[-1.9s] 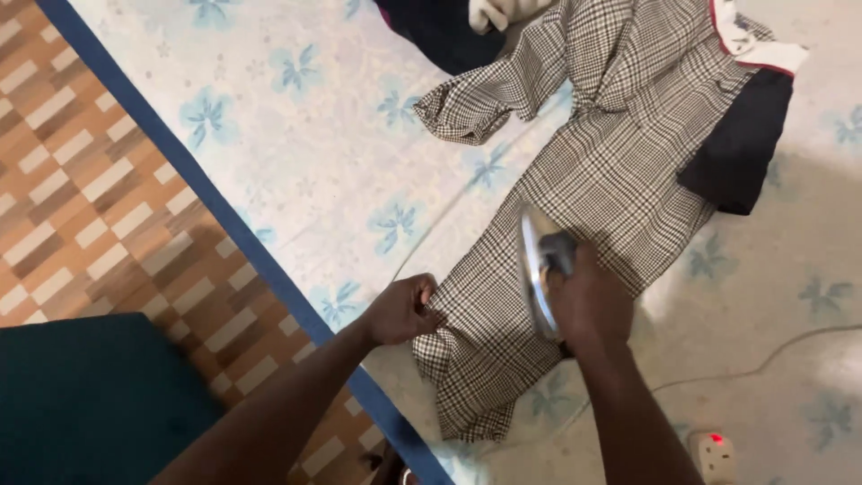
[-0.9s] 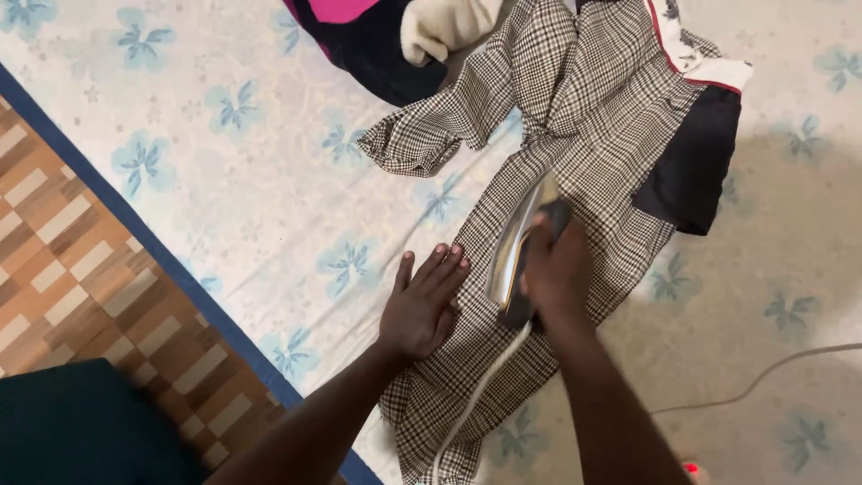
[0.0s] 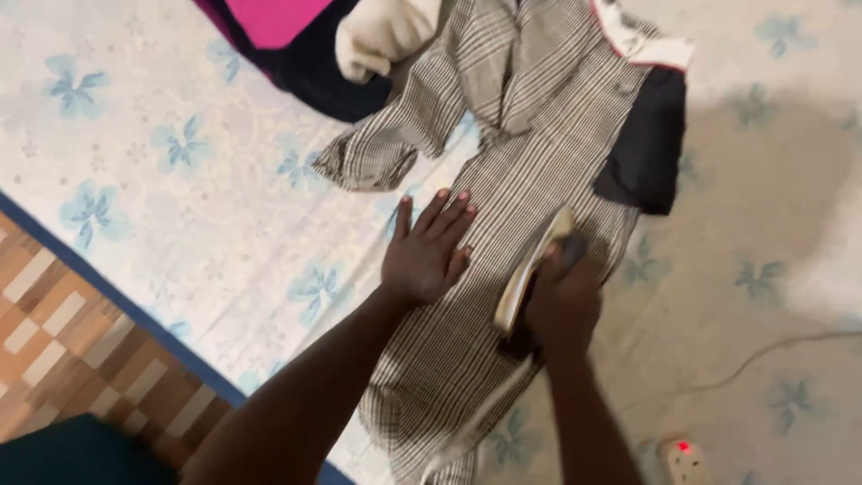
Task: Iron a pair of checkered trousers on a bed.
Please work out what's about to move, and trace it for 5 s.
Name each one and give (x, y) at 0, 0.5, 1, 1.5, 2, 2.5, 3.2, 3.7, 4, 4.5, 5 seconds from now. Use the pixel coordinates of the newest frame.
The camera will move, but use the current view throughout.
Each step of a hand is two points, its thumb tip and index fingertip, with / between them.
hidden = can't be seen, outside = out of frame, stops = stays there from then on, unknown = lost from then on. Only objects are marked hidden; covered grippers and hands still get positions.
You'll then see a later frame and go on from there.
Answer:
clothes iron with black handle: (539, 280) (586, 269) (579, 273) (538, 289) (510, 273) (521, 230) (492, 246) (485, 254) (489, 296) (472, 309) (543, 261)
left hand: (467, 248)/(469, 206) (470, 247)/(471, 205) (471, 245)/(472, 205) (454, 242)/(468, 203) (452, 247)/(463, 214) (444, 254)/(454, 221) (438, 261)/(443, 224) (444, 263)/(443, 221) (447, 295)/(429, 252) (441, 299)/(433, 252) (456, 305)/(462, 267)
right hand: (556, 249)/(578, 256) (620, 216)/(610, 241) (594, 231)/(601, 254) (533, 283)/(555, 286) (510, 270)/(522, 267) (520, 211)/(521, 211) (496, 228)/(519, 222) (483, 244)/(508, 236) (487, 288)/(504, 273) (468, 306)/(489, 299) (542, 230)/(562, 230)

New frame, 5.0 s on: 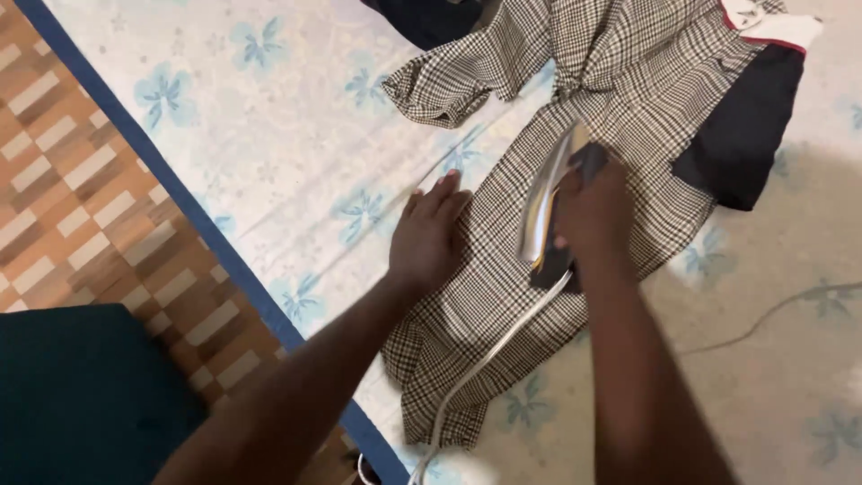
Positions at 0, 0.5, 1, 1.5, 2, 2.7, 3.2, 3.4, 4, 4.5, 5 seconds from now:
clothes iron with black handle: (559, 206) (630, 237) (535, 339) (429, 361) (387, 433) outside outside outside outside outside outside
checkered trousers: (599, 141) (599, 141) (599, 141) (558, 169) (569, 165) (551, 170) (551, 170) (551, 170) (563, 189) (608, 176) (609, 141)
left hand: (459, 235)/(474, 197) (492, 314)/(480, 261) (425, 317)/(414, 267) (378, 343)/(360, 361) (349, 322)/(350, 339) (485, 331)/(476, 305) (567, 370)/(569, 324) (559, 374)/(563, 330) (549, 388)/(553, 342) (596, 348)/(586, 344) (611, 317)/(566, 214)
right hand: (565, 171)/(586, 179) (630, 207)/(658, 202) (521, 296)/(533, 277) (463, 312)/(474, 291) (436, 388)/(439, 356) (726, 356)/(745, 361) (766, 388)/(785, 392) (774, 397)/(788, 407) (749, 404)/(784, 405) (700, 306)/(646, 302) (600, 255)/(614, 235)

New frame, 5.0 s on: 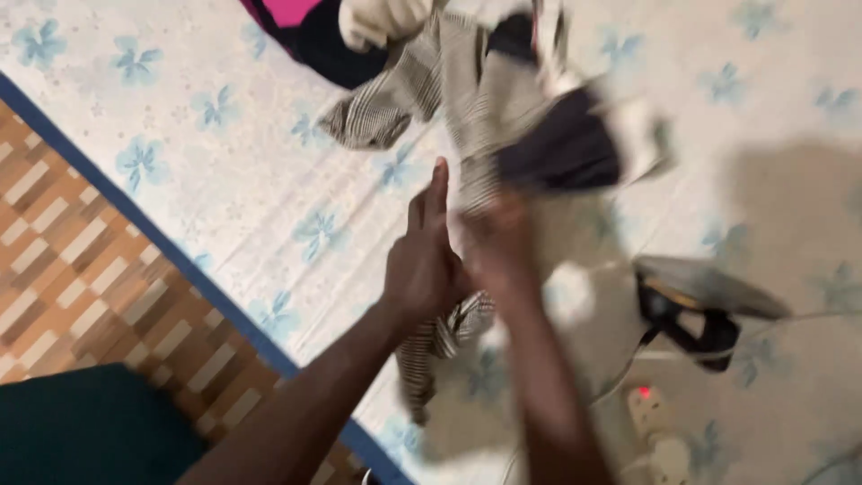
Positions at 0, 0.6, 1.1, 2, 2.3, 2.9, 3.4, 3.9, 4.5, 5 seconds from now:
clothes iron with black handle: (698, 307) (698, 307) (698, 307) (698, 307) (698, 307) (698, 307) (698, 307) (698, 307) (558, 303) (653, 299)
checkered trousers: (498, 141) (481, 228) (522, 94) (522, 153) (508, 166) (532, 154) (523, 161) (517, 165) (506, 163) (497, 154)
left hand: (471, 258)/(428, 186) (401, 182)/(445, 196) (382, 148)/(415, 152) (467, 278)/(450, 239) (417, 210)/(435, 209) (433, 175)/(427, 195) (393, 101)/(397, 111) (408, 292)/(417, 302) (411, 289)/(408, 305) (405, 282)/(406, 296)
right hand: (463, 216)/(477, 201) (605, 178)/(611, 169) (716, 69)/(724, 82) (504, 255)/(470, 257) (573, 210)/(568, 202) (578, 181)/(561, 181) (585, 147)/(566, 172) (422, 322)/(427, 311) (498, 337)/(534, 321) (641, 308)/(649, 306)

